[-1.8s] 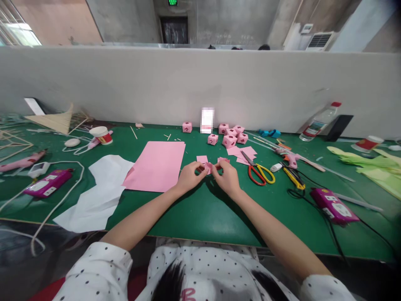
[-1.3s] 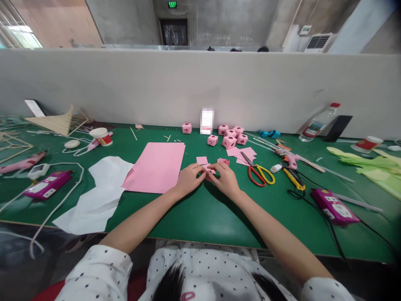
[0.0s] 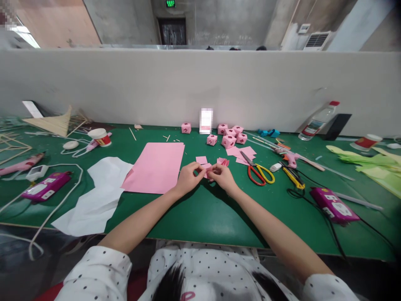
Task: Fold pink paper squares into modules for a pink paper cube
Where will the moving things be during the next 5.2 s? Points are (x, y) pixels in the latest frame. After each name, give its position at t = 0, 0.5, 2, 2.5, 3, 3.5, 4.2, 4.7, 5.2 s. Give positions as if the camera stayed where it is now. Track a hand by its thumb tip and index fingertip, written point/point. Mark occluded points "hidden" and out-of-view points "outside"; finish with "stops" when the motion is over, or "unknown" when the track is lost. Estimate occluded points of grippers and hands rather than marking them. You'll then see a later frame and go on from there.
small pink paper square: hidden hidden hidden hidden (231, 153) (222, 162) (213, 169) (210, 168) (207, 168)
left hand: (205, 170)/(204, 174) (206, 171)/(206, 174) (206, 165)/(204, 176) (203, 163)/(204, 170) (207, 177)/(207, 166) (204, 176)/(206, 164) (204, 176)/(205, 165) (204, 177)/(206, 166) (204, 176)/(205, 173)
right hand: (206, 173)/(209, 172) (207, 172)/(207, 168) (206, 176)/(206, 176) (211, 170)/(210, 169) (228, 158)/(226, 157) (224, 165)/(220, 162) (207, 176)/(209, 169) (212, 172)/(211, 171) (213, 171)/(211, 168)

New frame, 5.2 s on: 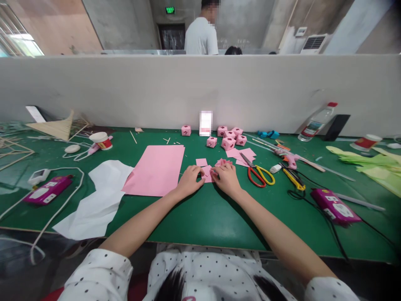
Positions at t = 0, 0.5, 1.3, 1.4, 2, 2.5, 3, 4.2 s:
left hand: (204, 178)/(205, 176) (204, 172)/(201, 159) (205, 174)/(205, 162) (205, 174)/(205, 162) (206, 173)/(204, 162) (203, 172)/(205, 164) (199, 167)/(203, 161) (204, 168)/(201, 164)

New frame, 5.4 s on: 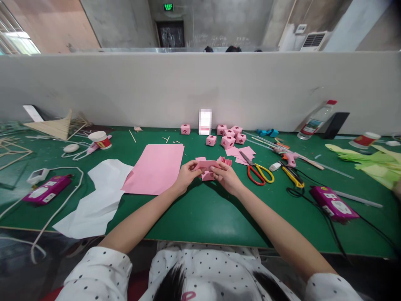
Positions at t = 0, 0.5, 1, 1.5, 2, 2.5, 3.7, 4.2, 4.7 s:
right hand: (211, 169)/(212, 165) (211, 170)/(211, 165) (213, 166)/(217, 168) (216, 161)/(217, 165) (213, 167)/(211, 165) (209, 170)/(207, 166) (208, 171)/(209, 170) (208, 172)/(208, 169) (211, 170)/(211, 170)

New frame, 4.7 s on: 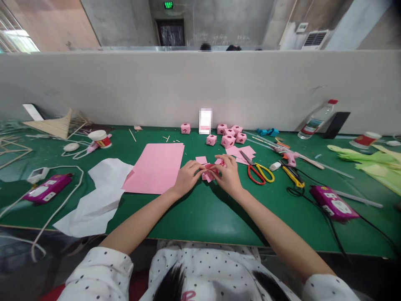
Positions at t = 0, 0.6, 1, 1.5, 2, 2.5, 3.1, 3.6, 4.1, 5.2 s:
left hand: (206, 171)/(206, 171) (208, 173)/(206, 163) (205, 174)/(206, 170) (205, 170)/(205, 166) (202, 172)/(205, 164) (202, 168)/(202, 163) (205, 169)/(203, 164) (205, 168)/(203, 165) (207, 169)/(204, 166) (204, 171)/(207, 167)

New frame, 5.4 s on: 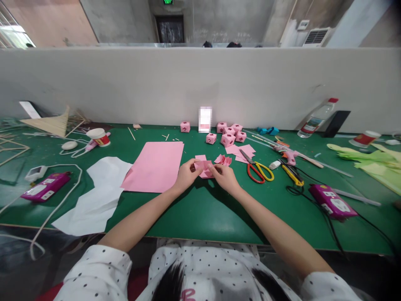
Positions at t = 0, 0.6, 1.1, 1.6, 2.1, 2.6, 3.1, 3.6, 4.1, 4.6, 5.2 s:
small pink paper square: (204, 166) (206, 169) (204, 170) (203, 166) (210, 161) (208, 160) (202, 166) (204, 166) stops
left hand: (204, 168)/(203, 164) (207, 173)/(206, 168) (202, 173)/(202, 167) (201, 170)/(201, 160) (194, 156)/(200, 157) (202, 164)/(200, 157) (199, 166)/(198, 156) (201, 171)/(199, 155) (203, 168)/(201, 155) (205, 172)/(206, 158) (207, 178)/(206, 155)
right hand: (209, 166)/(208, 169) (212, 173)/(205, 169) (208, 172)/(204, 172) (208, 170)/(206, 171) (213, 165)/(212, 164) (206, 172)/(206, 163) (207, 174)/(203, 176) (209, 166)/(207, 166) (207, 167)/(206, 166) (205, 172)/(205, 173) (205, 177)/(206, 172)

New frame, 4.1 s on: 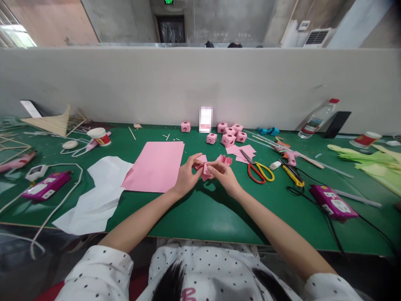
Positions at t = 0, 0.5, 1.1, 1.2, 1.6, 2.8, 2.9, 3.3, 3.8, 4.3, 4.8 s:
left hand: (204, 168)/(201, 155) (206, 172)/(206, 158) (208, 178)/(207, 155) (208, 179)/(209, 156) (210, 173)/(208, 159) (206, 169)/(206, 168) (206, 170)/(206, 168) (208, 171)/(210, 171) (202, 161)/(208, 164) (210, 172)/(209, 168) (207, 174)/(210, 173)
right hand: (208, 167)/(207, 166) (205, 172)/(205, 173) (205, 177)/(207, 172) (205, 177)/(206, 176) (212, 167)/(211, 168) (206, 170)/(208, 170) (206, 170)/(208, 171) (208, 173)/(209, 177) (210, 172)/(211, 176) (210, 173)/(211, 176) (207, 179)/(210, 181)

